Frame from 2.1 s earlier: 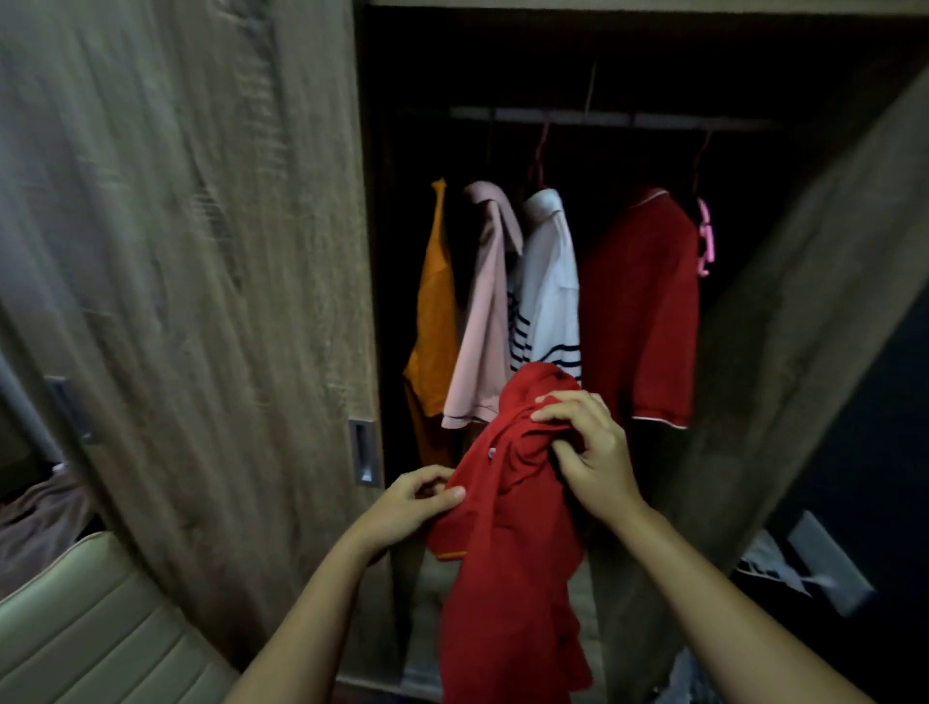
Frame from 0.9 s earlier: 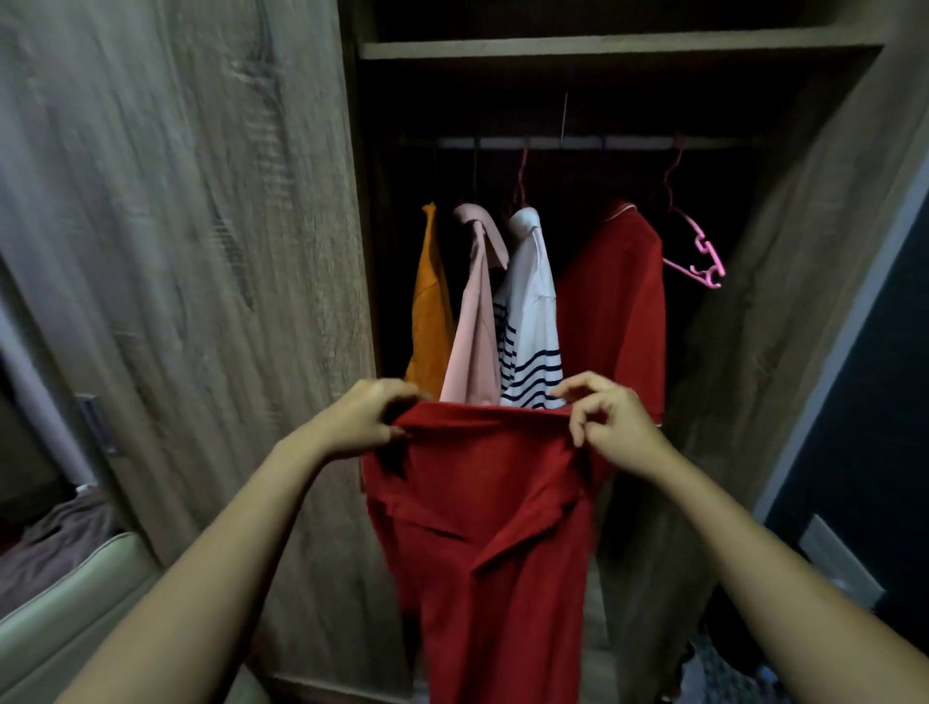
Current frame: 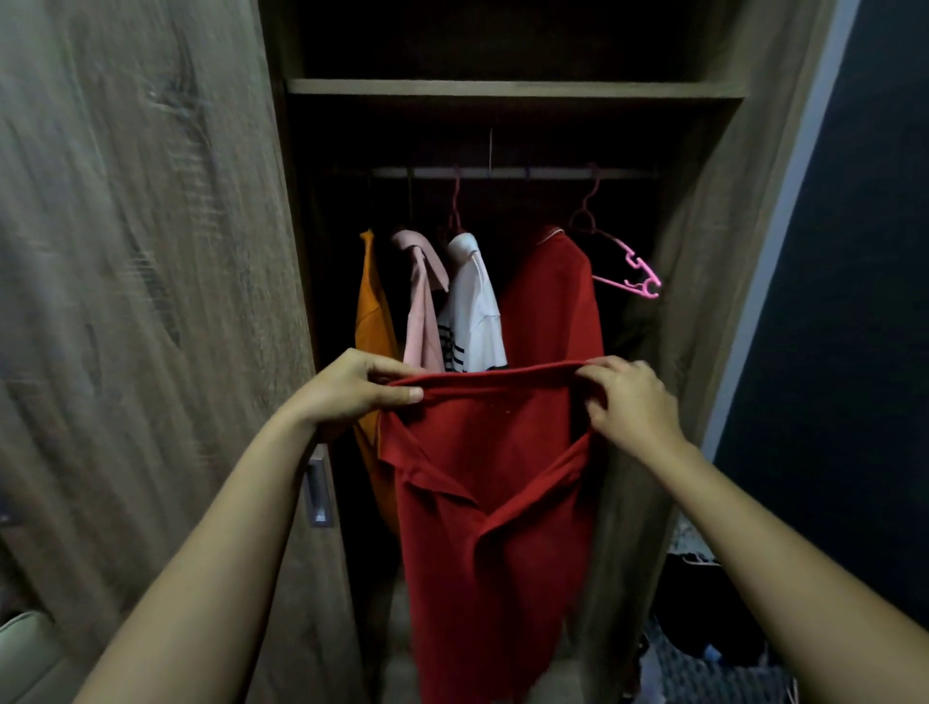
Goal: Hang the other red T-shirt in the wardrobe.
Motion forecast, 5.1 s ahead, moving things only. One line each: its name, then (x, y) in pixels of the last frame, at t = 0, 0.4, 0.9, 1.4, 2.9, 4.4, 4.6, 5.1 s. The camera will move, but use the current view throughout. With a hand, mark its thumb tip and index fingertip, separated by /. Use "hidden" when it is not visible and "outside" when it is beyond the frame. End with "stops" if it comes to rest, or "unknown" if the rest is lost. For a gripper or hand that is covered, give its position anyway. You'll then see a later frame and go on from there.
red polo T-shirt with yellow trim: (493, 523) (466, 491) (494, 491) (628, 441) (656, 446) (594, 593) (579, 607) (515, 583)
pink plastic hanger: (607, 254) (607, 254) (607, 254) (608, 244) (569, 265) (504, 373) (559, 411) (514, 375)
left hand: (421, 402)/(430, 382) (385, 313)/(388, 293) (413, 304)/(418, 312) (574, 219)/(573, 247) (565, 281)/(566, 279) (458, 585)/(480, 538) (363, 539)/(395, 518) (439, 483)/(441, 426)
right hand: (596, 406)/(575, 373) (590, 355)/(587, 348) (637, 365)/(611, 345) (678, 311)/(648, 301) (693, 342)/(664, 324) (562, 369)/(580, 352) (619, 405)/(656, 411) (550, 391)/(584, 402)

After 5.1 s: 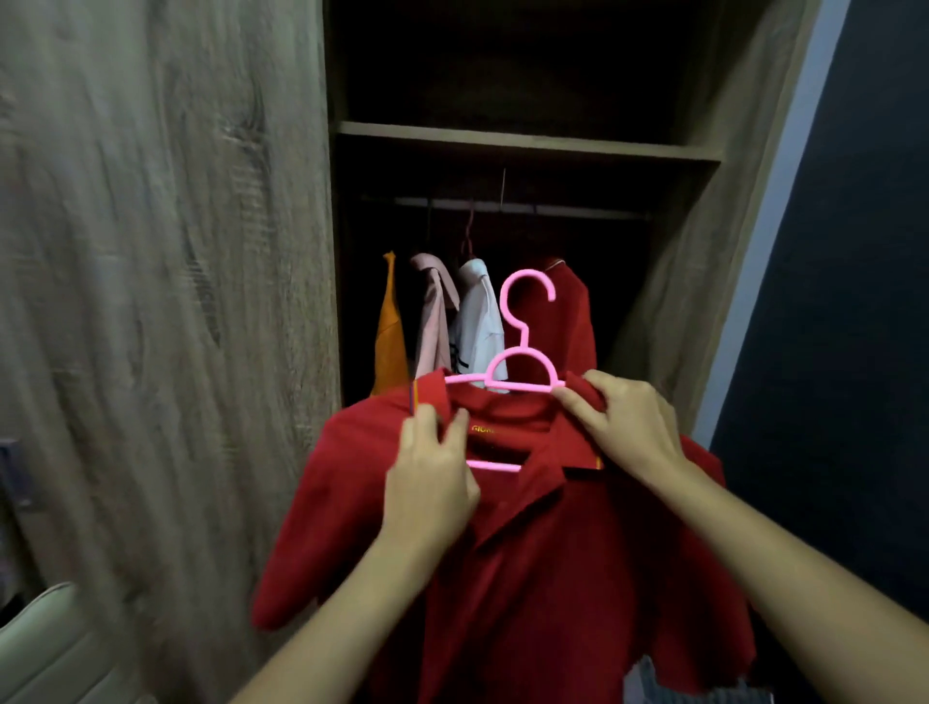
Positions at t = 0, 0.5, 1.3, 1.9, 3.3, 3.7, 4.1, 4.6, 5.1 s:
red polo T-shirt with yellow trim: (523, 552) (474, 546) (462, 555) (482, 539) (665, 384) (630, 358) (622, 347) stops
pink plastic hanger: (520, 385) (495, 383) (489, 383) (552, 367) (644, 261) (608, 252) (601, 234) (593, 243) (600, 230)
left hand: (462, 465)/(463, 418) (396, 408)/(395, 411) (389, 398)/(381, 415) (431, 419)/(401, 433) (594, 295)/(586, 278) (561, 301)/(553, 261) (580, 294)/(564, 254) (590, 294)/(566, 255) (490, 388)/(465, 372)
right hand: (556, 393)/(584, 405) (577, 384)/(576, 393) (578, 393)/(576, 392) (512, 384)/(515, 385) (661, 299)/(654, 276) (628, 285)/(622, 261) (615, 258)/(610, 256) (601, 268)/(600, 262) (532, 330)/(524, 315)

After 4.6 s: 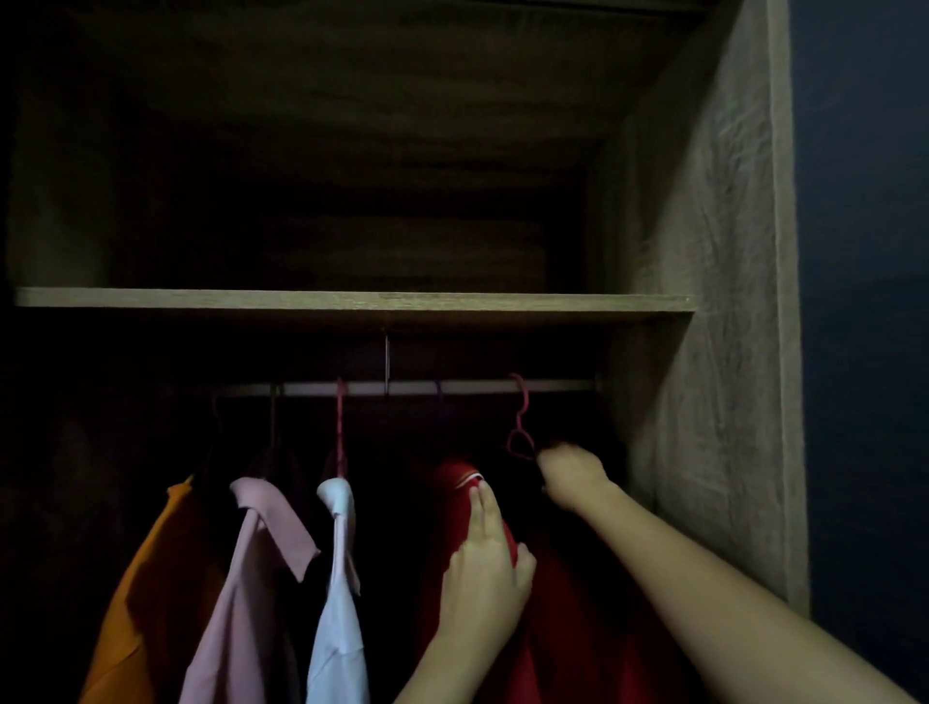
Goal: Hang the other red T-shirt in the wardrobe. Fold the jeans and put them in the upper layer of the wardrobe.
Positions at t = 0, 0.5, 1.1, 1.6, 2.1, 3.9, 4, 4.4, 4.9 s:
red polo T-shirt with yellow trim: (602, 617) (624, 682) stops
left hand: (528, 538)/(479, 468) outside unknown
right hand: (545, 472)/(543, 459) (408, 664)/(401, 610) unknown

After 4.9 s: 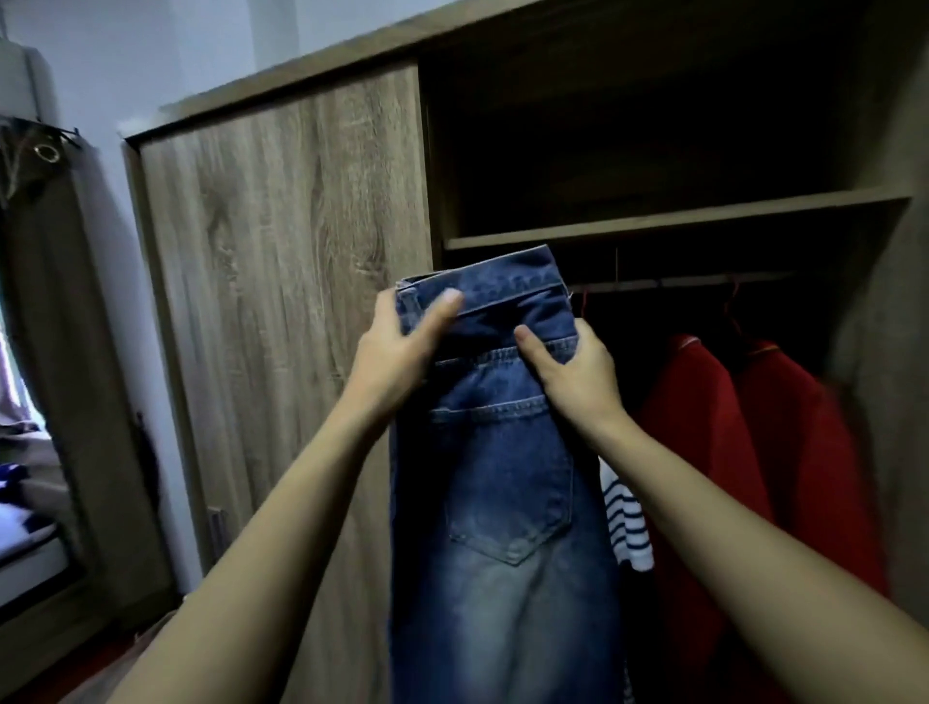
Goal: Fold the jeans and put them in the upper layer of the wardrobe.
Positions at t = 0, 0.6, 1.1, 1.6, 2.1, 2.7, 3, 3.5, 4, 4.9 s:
blue jeans: (501, 486) (508, 483) (495, 440) (537, 592) (506, 566) (502, 518) (472, 517) (493, 556) (484, 633) (514, 573)
left hand: (447, 288)/(445, 305) (418, 230)/(401, 236) (372, 217)/(414, 237) (457, 539)/(459, 509) (393, 393)/(398, 389) (397, 332)/(375, 301) (375, 340)/(367, 316) (355, 370)/(399, 391) (419, 490)/(368, 449) (381, 461)/(364, 426)
right hand: (516, 329)/(529, 327) (609, 488)/(596, 501) (583, 449)/(574, 434) (593, 535)/(587, 504) (586, 436)/(600, 397) (595, 440)/(622, 368) (568, 504)/(568, 476) (565, 425)/(556, 432) (566, 547)/(554, 478) (586, 450)/(574, 394)

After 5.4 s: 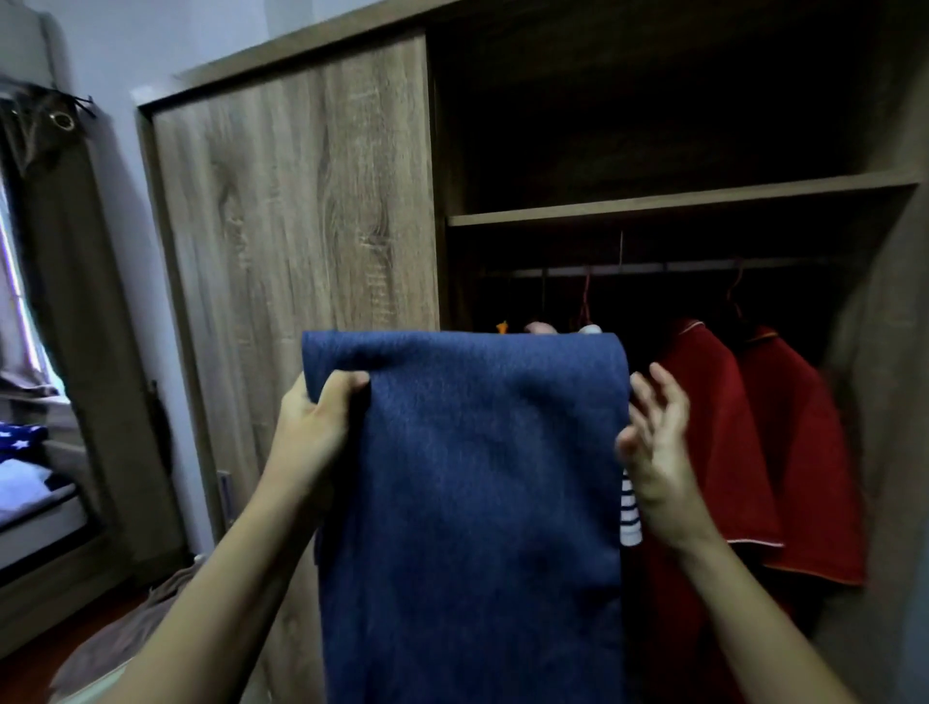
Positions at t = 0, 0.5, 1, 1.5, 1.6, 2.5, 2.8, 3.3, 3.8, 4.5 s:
blue jeans: (472, 515) (483, 546) (513, 562) (492, 585) (501, 576) (485, 529) (490, 553) (468, 517) (510, 568) (645, 156)
left hand: (358, 370)/(372, 373) (343, 387)/(354, 384) (395, 470)/(406, 446) (392, 469)/(396, 446) (394, 488)/(384, 428) (378, 404)/(368, 377) (347, 394)/(343, 388) (341, 387)/(378, 416) (434, 529)/(437, 498) (576, 152)/(570, 131)
right hand: (615, 434)/(626, 364) (556, 427)/(547, 431) (568, 397)/(559, 404) (574, 512)/(580, 439) (579, 516)/(592, 430) (596, 422)/(602, 408) (590, 393)/(597, 385) (566, 506)/(566, 478) (583, 580)/(615, 515) (723, 147)/(799, 73)

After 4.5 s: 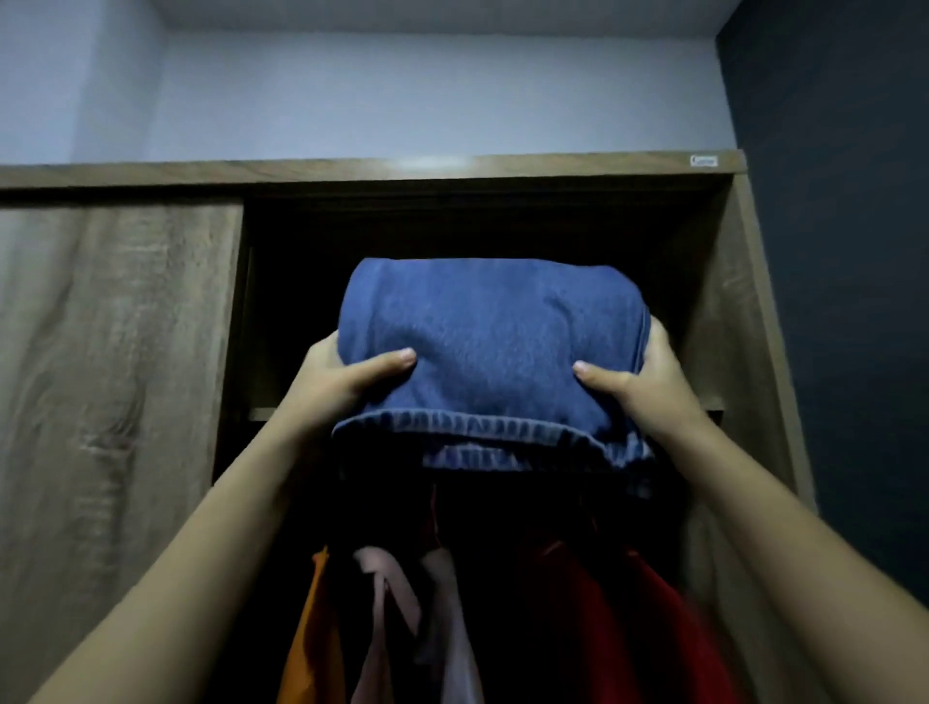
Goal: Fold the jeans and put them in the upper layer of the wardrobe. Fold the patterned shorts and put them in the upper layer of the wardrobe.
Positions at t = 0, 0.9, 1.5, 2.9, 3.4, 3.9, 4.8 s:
blue jeans: (493, 363) (503, 382) (578, 370) hidden hidden hidden hidden
left hand: (417, 351)/(409, 327) (454, 401)/(479, 357) (538, 374)/(555, 346) outside unknown
right hand: (569, 362)/(619, 305) (539, 390)/(521, 348) (635, 366)/(596, 340) outside unknown

